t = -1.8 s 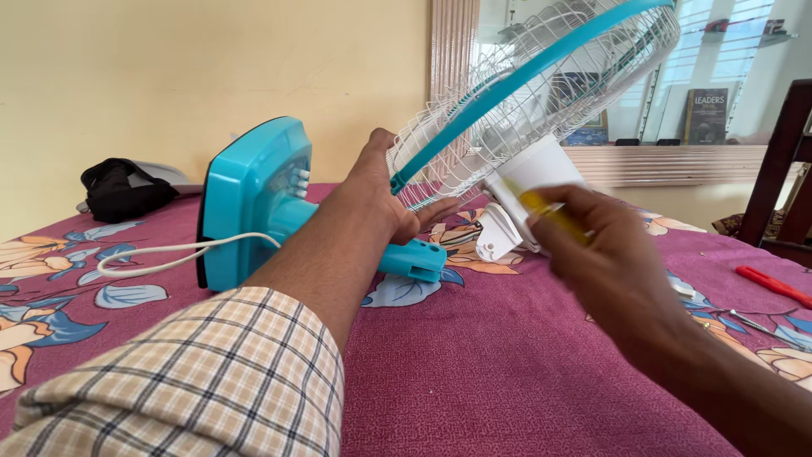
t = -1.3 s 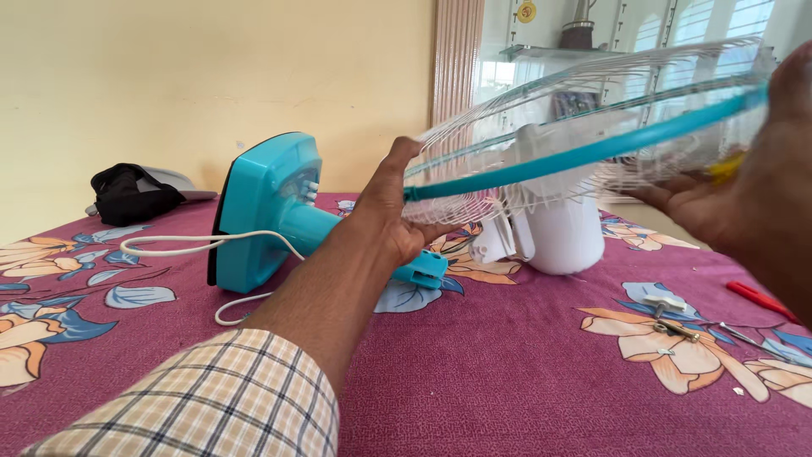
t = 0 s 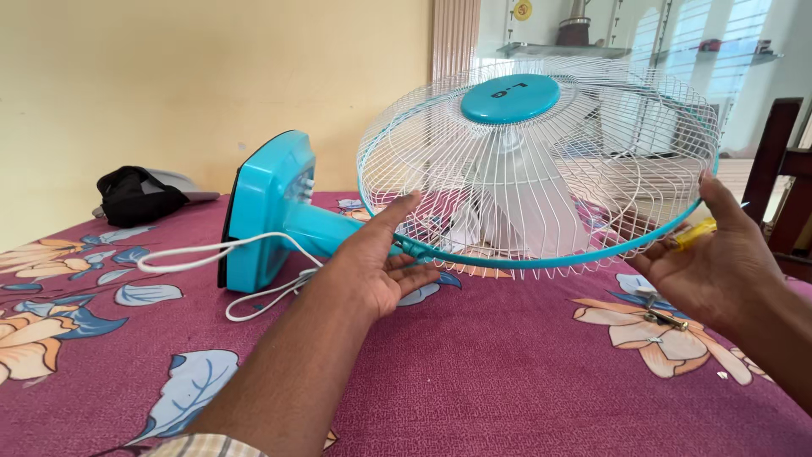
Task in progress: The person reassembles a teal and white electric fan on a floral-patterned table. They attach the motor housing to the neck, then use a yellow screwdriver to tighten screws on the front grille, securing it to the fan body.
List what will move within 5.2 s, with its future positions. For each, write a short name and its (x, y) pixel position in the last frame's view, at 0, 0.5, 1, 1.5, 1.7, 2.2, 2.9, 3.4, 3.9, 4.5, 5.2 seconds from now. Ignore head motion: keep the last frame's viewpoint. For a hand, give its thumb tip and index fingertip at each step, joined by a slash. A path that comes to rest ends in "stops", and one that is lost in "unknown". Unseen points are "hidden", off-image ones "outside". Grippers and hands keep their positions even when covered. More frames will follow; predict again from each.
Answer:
fan head with white wire grille and teal rim: (530, 165) (538, 174) (528, 170) (527, 170) (526, 173) (519, 170) (503, 172) (520, 176) (516, 179) (487, 163) (506, 165)
yellow screwdriver: (698, 231) (647, 219) (566, 224) (530, 257) (534, 282) (529, 296) (527, 290) (510, 318) (498, 312) (501, 245) (488, 276)
left hand: (416, 195)/(393, 233) (408, 206)/(393, 233) (420, 206)/(396, 234) (402, 197)/(392, 224) (400, 197)/(393, 224) (385, 201)/(375, 225) (379, 208)/(368, 231) (374, 209)/(369, 229) (373, 207)/(368, 225) (369, 177)/(367, 215) (370, 182)/(371, 219)
right hand: (702, 171)/(655, 202) (670, 242)/(644, 293) (590, 238)/(597, 283) (539, 266)/(561, 292) (523, 281)/(535, 301) (520, 299)/(527, 312) (520, 295)/(535, 313) (510, 324)/(525, 343) (491, 319)/(495, 336) (489, 253)/(513, 234) (483, 282)/(486, 272)

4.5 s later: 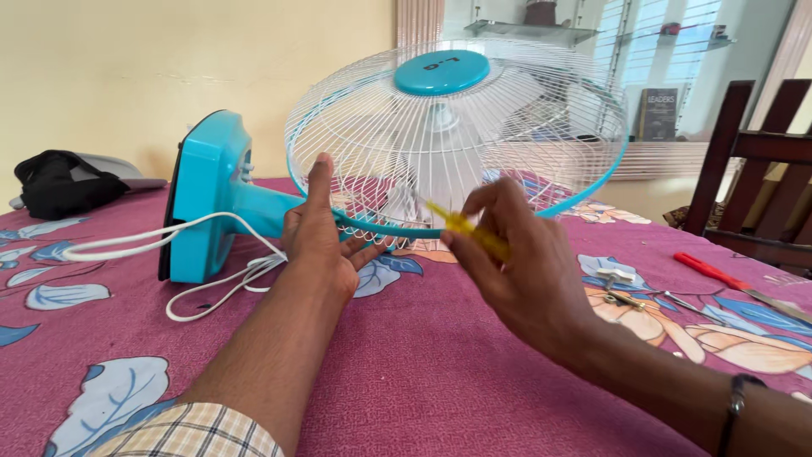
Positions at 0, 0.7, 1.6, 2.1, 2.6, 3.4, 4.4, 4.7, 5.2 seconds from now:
fan head with white wire grille and teal rim: (450, 142) (470, 143) (442, 125) (441, 126) (439, 125) (439, 125) (438, 125) (445, 128) (444, 129)
yellow screwdriver: (463, 227) (451, 260) (378, 214) (361, 225) (360, 218) (358, 217) (360, 209) (350, 217) (367, 225)
left hand: (324, 157)/(326, 199) (324, 162)/(329, 203) (296, 152)/(330, 200) (292, 153)/(324, 187) (291, 155)/(324, 192) (293, 154)/(323, 188) (306, 176)/(327, 194) (305, 179)/(325, 200) (306, 183)/(314, 198)
right hand: (451, 236)/(476, 215) (445, 266)/(448, 256) (382, 221)/(374, 217) (375, 227)/(365, 249) (370, 215)/(364, 242) (367, 220)/(353, 239) (364, 208)/(358, 208) (362, 237)/(359, 218) (367, 236)/(371, 220)

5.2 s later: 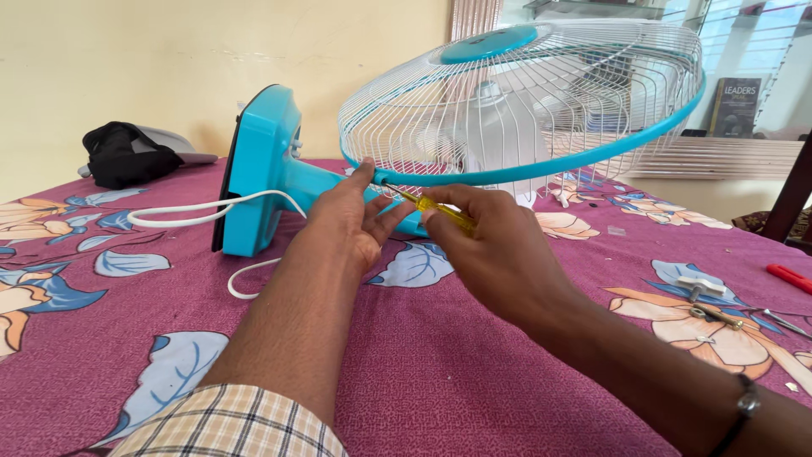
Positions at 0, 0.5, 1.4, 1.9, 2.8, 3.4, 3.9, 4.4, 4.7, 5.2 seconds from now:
yellow screwdriver: (430, 208) (431, 230) (440, 192) (442, 180) (457, 190) (454, 196) (452, 194) (453, 195) (454, 194) (457, 180)
left hand: (365, 162)/(371, 179) (363, 173)/(370, 182) (377, 155)/(383, 168) (378, 156)/(385, 171) (380, 157)/(388, 171) stops
right hand: (432, 219)/(433, 204) (449, 222)/(434, 244) (454, 186)/(437, 219) (447, 188)/(444, 172) (482, 189)/(463, 217) (476, 191)/(443, 212) (475, 193)/(447, 215) (473, 191)/(447, 212) (476, 192)/(453, 214) (454, 184)/(463, 179)

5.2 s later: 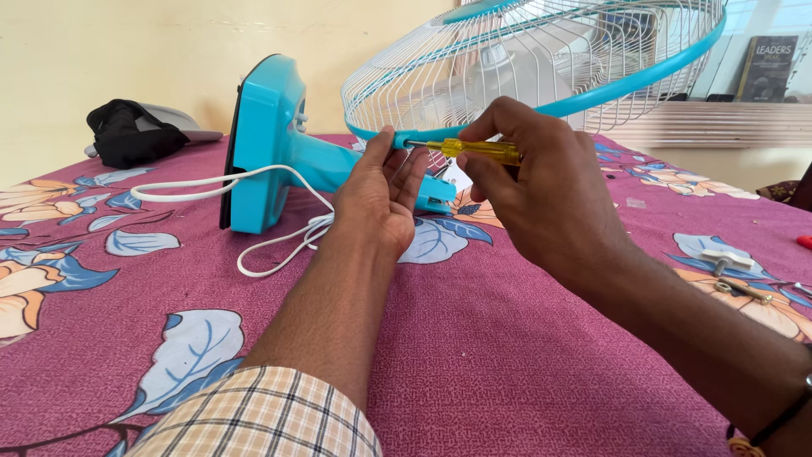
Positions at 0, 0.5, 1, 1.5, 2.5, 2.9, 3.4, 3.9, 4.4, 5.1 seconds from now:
yellow screwdriver: (467, 149) (480, 150) (470, 152) (473, 155) (478, 148) (484, 139) (474, 159) (476, 158) (470, 157) (487, 148)
right hand: (464, 153)/(473, 148) (488, 168)/(484, 146) (497, 142)/(485, 171) (500, 142)/(482, 168) (485, 164)/(475, 144) (508, 135)/(484, 151) (507, 145)/(476, 180) (508, 145)/(477, 178) (494, 144)/(477, 180) (495, 169)/(487, 143)

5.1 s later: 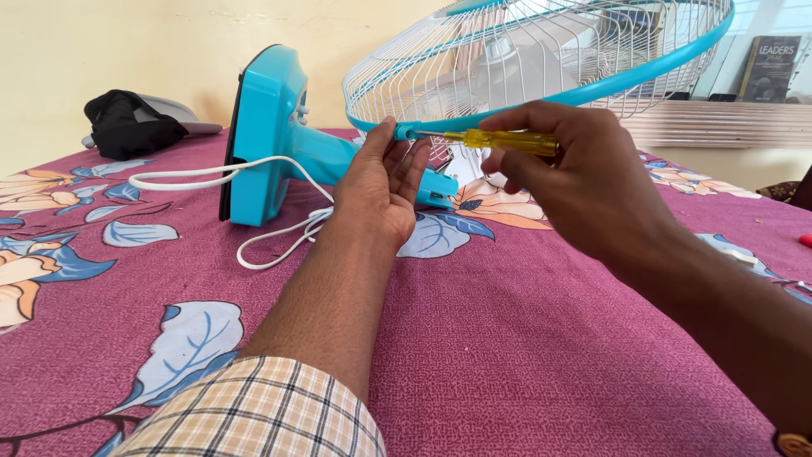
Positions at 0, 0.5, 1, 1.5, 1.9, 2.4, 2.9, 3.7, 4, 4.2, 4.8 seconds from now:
yellow screwdriver: (488, 138) (477, 146) (474, 148) (474, 147) (473, 148) (477, 141) (483, 145) (473, 150) (475, 141) (473, 139) (486, 138)
right hand: (497, 160)/(489, 133) (508, 134)/(481, 161) (505, 133)/(480, 162) (506, 133)/(479, 162) (504, 136)/(482, 165) (491, 157)/(486, 140) (501, 143)/(489, 155) (498, 140)/(478, 168) (480, 140)/(478, 146) (484, 146)/(469, 131) (512, 129)/(494, 152)

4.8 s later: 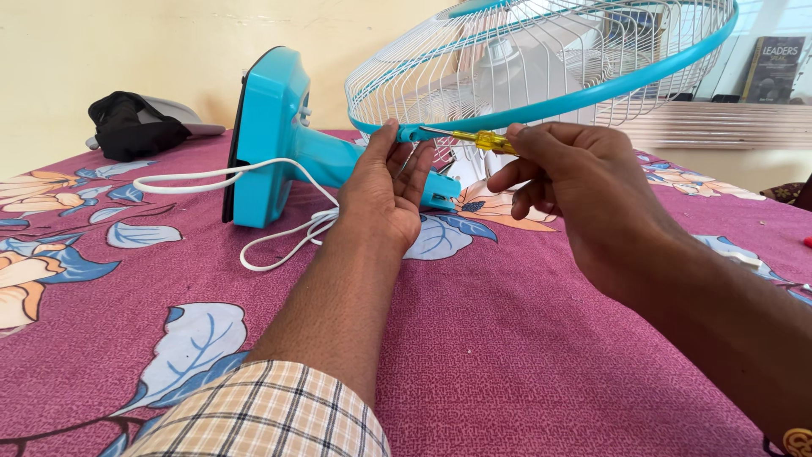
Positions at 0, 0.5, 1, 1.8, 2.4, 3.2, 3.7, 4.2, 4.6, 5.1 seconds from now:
right hand: (516, 132)/(497, 155) (513, 139)/(494, 166) (498, 139)/(484, 159) (519, 122)/(501, 155) (507, 127)/(484, 156) (491, 137)/(479, 154) (497, 153)/(489, 134) (502, 134)/(482, 156) (499, 134)/(482, 162) (488, 142)/(475, 154)

